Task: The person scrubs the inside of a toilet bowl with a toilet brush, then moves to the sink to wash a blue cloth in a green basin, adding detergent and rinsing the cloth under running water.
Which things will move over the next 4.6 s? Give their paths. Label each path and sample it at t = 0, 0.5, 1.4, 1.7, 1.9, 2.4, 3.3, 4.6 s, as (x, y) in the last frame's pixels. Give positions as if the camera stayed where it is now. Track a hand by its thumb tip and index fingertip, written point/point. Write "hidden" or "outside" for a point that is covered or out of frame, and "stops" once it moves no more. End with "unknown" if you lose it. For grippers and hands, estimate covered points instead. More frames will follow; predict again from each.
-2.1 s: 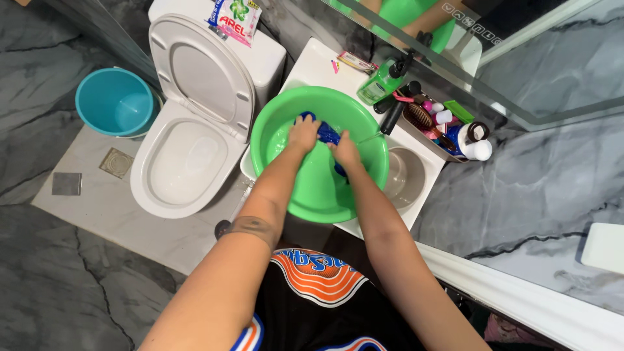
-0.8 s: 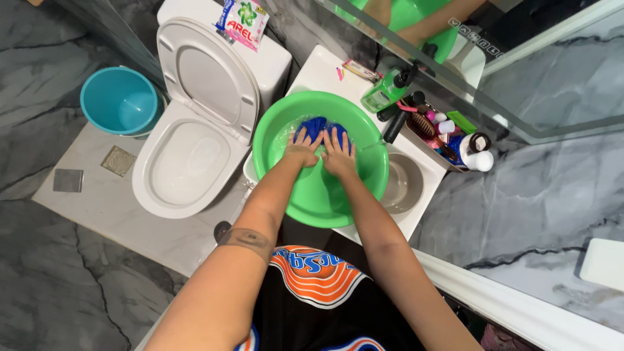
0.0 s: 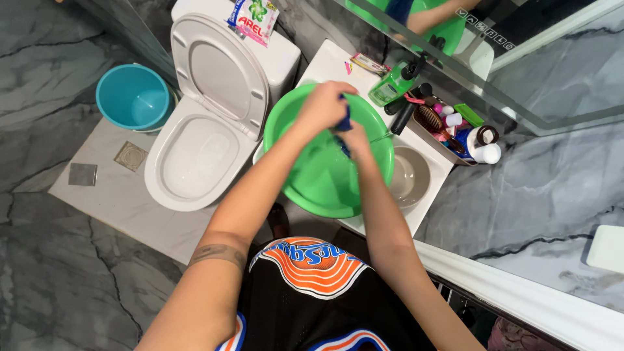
blue cloth: (342, 122) (356, 114) (347, 146) (343, 148) (342, 156) (386, 181) (345, 179) (360, 139)
green plastic basin: (329, 150) (329, 150) (329, 150) (329, 150) (329, 150) (332, 148) (316, 136) (325, 142)
left hand: (340, 106)/(349, 95) (348, 132)/(338, 104) (339, 124)/(336, 125) (339, 139)/(335, 138) (343, 142)/(338, 142) (277, 135)/(267, 114) (322, 144)/(335, 117) (341, 144)/(341, 128)
right hand: (331, 132)/(336, 118) (351, 109)/(358, 105) (363, 127)/(357, 129) (360, 132)/(356, 135) (359, 129)/(357, 133) (395, 152)/(393, 156) (349, 154)/(349, 155) (379, 121)/(374, 121)

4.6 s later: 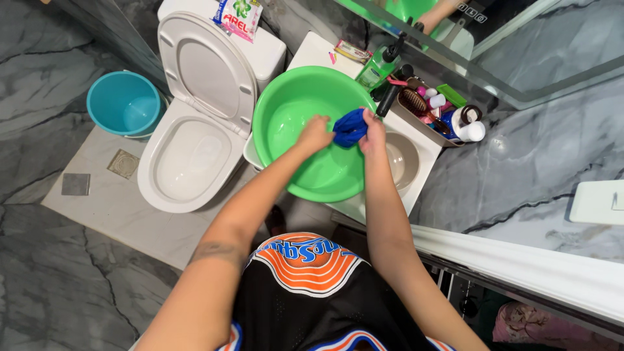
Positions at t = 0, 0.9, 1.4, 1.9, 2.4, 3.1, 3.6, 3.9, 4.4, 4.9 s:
blue cloth: (350, 128) (350, 144) (346, 147) (341, 135) (339, 138) (368, 131) (375, 138) (373, 130) (338, 113) (332, 114)
left hand: (331, 134)/(330, 117) (367, 112)/(359, 112) (362, 116)/(354, 117) (342, 103)/(343, 106) (348, 108)/(347, 111) (355, 102)/(357, 106) (379, 95)/(383, 107) (368, 98)/(370, 99) (358, 79)/(354, 80) (328, 92)/(322, 82)
right hand: (367, 108)/(362, 109) (366, 130)/(370, 121) (348, 130)/(353, 124) (359, 120)/(362, 124) (352, 116)/(354, 115) (401, 113)/(400, 111) (400, 122)/(400, 119) (408, 124)/(410, 121) (370, 123)/(373, 115) (369, 119)/(364, 117)

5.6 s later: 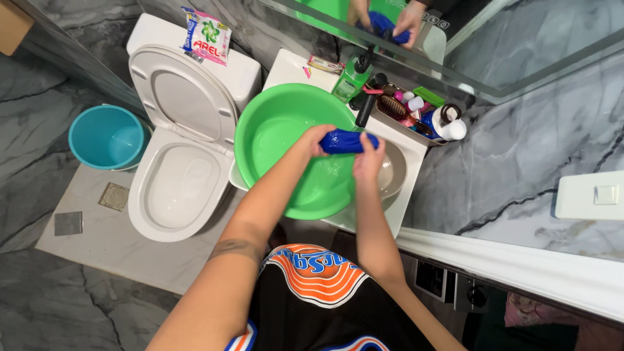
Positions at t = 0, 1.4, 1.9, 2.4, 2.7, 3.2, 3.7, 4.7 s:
blue cloth: (346, 142) hidden (312, 157) (360, 181) (356, 188) (363, 214) (361, 214) (382, 189)
green plastic basin: (299, 151) (299, 151) (299, 151) (310, 150) (293, 137) (288, 130) (309, 133) (308, 147)
beige water dipper: (388, 171) (388, 171) (388, 171) (388, 171) (388, 171) (373, 171) (375, 169) (387, 182)
left hand: (338, 124)/(340, 130) (333, 180)/(331, 175) (330, 182)/(334, 180) (261, 155)/(245, 135) (256, 140)/(252, 121) (285, 152)/(289, 140) (308, 171)/(314, 166) (266, 170)/(236, 151)
right hand: (364, 132)/(369, 132) (303, 148)/(303, 148) (299, 141)/(300, 140) (367, 156)/(369, 157) (356, 163)/(358, 166) (353, 194)/(366, 188) (355, 188)/(365, 187) (384, 158)/(390, 161)

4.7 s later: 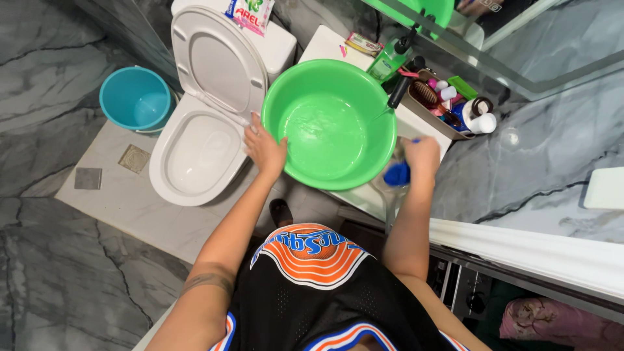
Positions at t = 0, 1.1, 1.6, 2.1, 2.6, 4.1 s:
blue cloth: (397, 174) (369, 118) (360, 139) (357, 128) (354, 146) (362, 126)
left hand: (285, 141)/(259, 117) (358, 106)/(359, 101) (366, 118)/(365, 121) (354, 95)/(364, 99) (358, 114)/(367, 116) (379, 117)/(381, 100)
right hand: (403, 143)/(409, 147) (394, 105)/(393, 107) (391, 111)/(399, 106) (394, 115)/(387, 111) (379, 112)/(371, 107) (413, 116)/(399, 112)

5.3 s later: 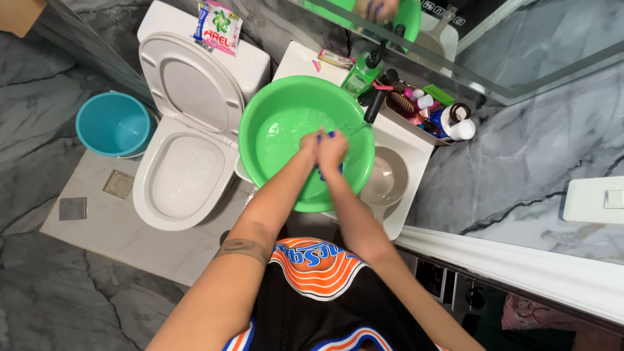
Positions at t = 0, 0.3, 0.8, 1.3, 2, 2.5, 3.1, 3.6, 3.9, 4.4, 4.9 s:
blue cloth: (328, 151) (328, 160) (323, 152) (343, 136) (315, 136) (325, 147) (329, 147) (332, 133) (335, 130) (322, 144) (319, 154)
left hand: (327, 121)/(326, 130) (334, 125)/(337, 138) (331, 127)/(334, 128) (351, 130)/(354, 111) (311, 119)/(317, 122) (321, 127)/(328, 142) (323, 127)/(327, 129) (350, 125)/(351, 124) (350, 128)/(348, 116) (320, 118)/(322, 130) (329, 123)/(327, 132)
right hand: (325, 132)/(329, 138) (338, 124)/(341, 129) (366, 119)/(357, 114) (379, 131)/(371, 127) (326, 133)/(329, 132) (314, 133)/(318, 146) (369, 118)/(360, 112) (364, 135)/(354, 135) (356, 135)/(356, 124) (315, 129)/(319, 135) (324, 129)/(330, 129)

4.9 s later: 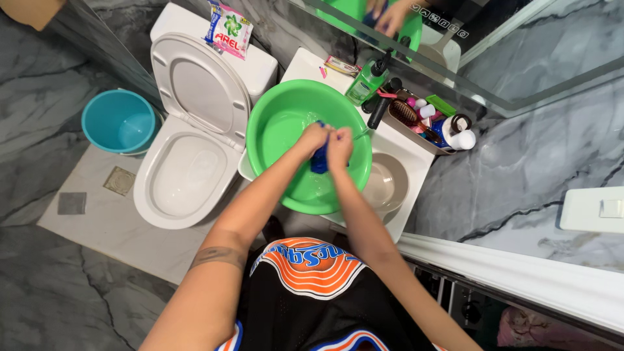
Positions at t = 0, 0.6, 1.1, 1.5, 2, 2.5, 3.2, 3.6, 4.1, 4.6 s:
blue cloth: (321, 154) (321, 135) (320, 156) (316, 161) (311, 147) (330, 151) (329, 148) (330, 146) (326, 159) (330, 161)
left hand: (332, 123)/(330, 133) (314, 100)/(311, 103) (323, 122)/(318, 132) (336, 189)/(329, 184) (317, 192)/(323, 177) (331, 173)/(331, 135) (328, 151)/(317, 141) (329, 135)/(325, 128) (330, 184)/(334, 183) (326, 194)/(333, 191)
right hand: (327, 129)/(333, 130) (324, 135)/(335, 126) (338, 122)/(341, 129) (347, 162)/(344, 156) (330, 177)/(329, 171) (350, 138)/(351, 137) (341, 131)/(341, 131) (346, 137)/(344, 138) (316, 153)/(319, 149) (325, 156)/(328, 153)

